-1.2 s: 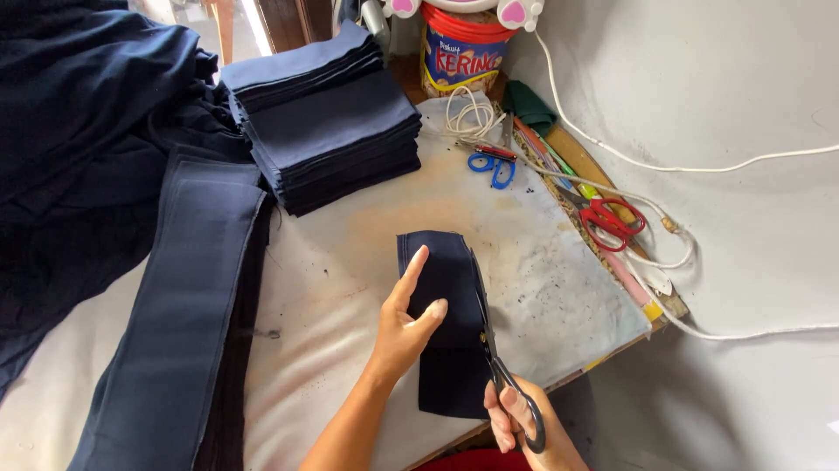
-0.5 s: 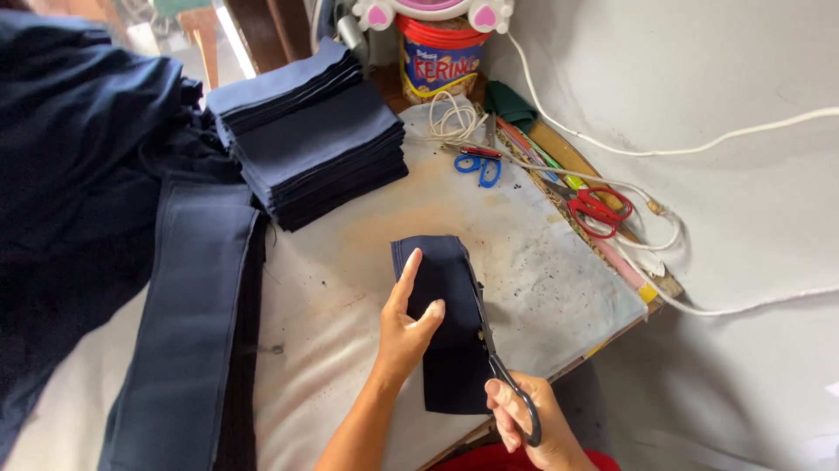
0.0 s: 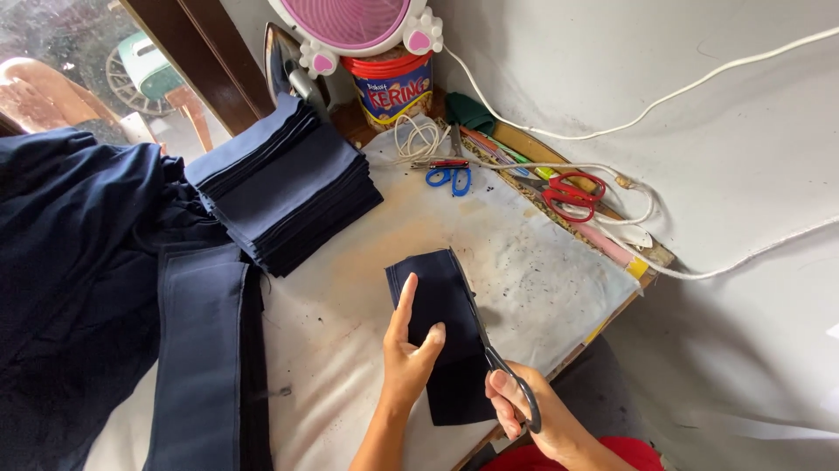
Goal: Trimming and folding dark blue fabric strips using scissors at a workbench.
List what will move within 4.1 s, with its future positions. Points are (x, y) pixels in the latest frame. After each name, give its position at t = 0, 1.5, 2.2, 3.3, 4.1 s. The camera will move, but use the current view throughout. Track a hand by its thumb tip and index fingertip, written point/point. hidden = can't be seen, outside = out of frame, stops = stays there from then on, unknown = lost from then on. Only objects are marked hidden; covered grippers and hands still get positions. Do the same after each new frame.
large black tailor's scissors: (484, 338) (484, 328) (486, 305) (511, 235) (511, 235)
dark blue rectangular fabric piece: (448, 334) (453, 334) (447, 332) (421, 326) (421, 323)
thin dark blue fabric offcut: hidden (468, 274) (468, 274) (486, 335) hidden
left hand: (437, 327)/(414, 277) (439, 329)/(422, 278) (429, 322)/(409, 275) (379, 300)/(359, 265) (377, 294)/(359, 263)
right hand: (490, 373)/(490, 398) (483, 357)/(495, 384) (493, 352)/(495, 363) (679, 338)/(664, 351) (486, 432)/(474, 414)

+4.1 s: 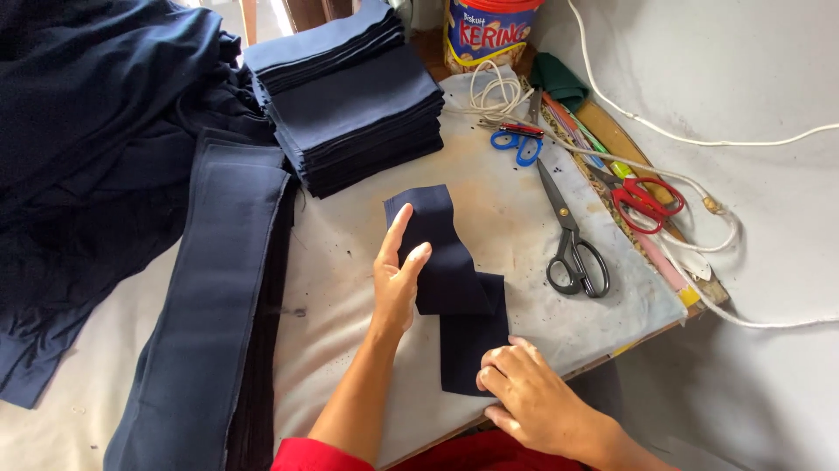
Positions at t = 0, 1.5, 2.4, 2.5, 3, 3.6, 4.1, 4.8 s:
dark blue rectangular fabric piece: (459, 288) (435, 267) (469, 281) (466, 284) (466, 285) (458, 289) (450, 287) (445, 279)
left hand: (426, 246)/(411, 208) (406, 235)/(395, 210) (436, 253)/(412, 211) (437, 255)/(411, 212) (443, 251)/(443, 222) (443, 257)/(443, 232) (426, 242)/(425, 241) (404, 236)/(403, 236)
right hand: (492, 411)/(487, 391) (534, 301)/(493, 308) (464, 224)/(460, 224) (464, 222)/(461, 222) (464, 222)/(465, 221) (457, 233)/(458, 229) (466, 247)/(468, 240) (475, 228)/(468, 223)

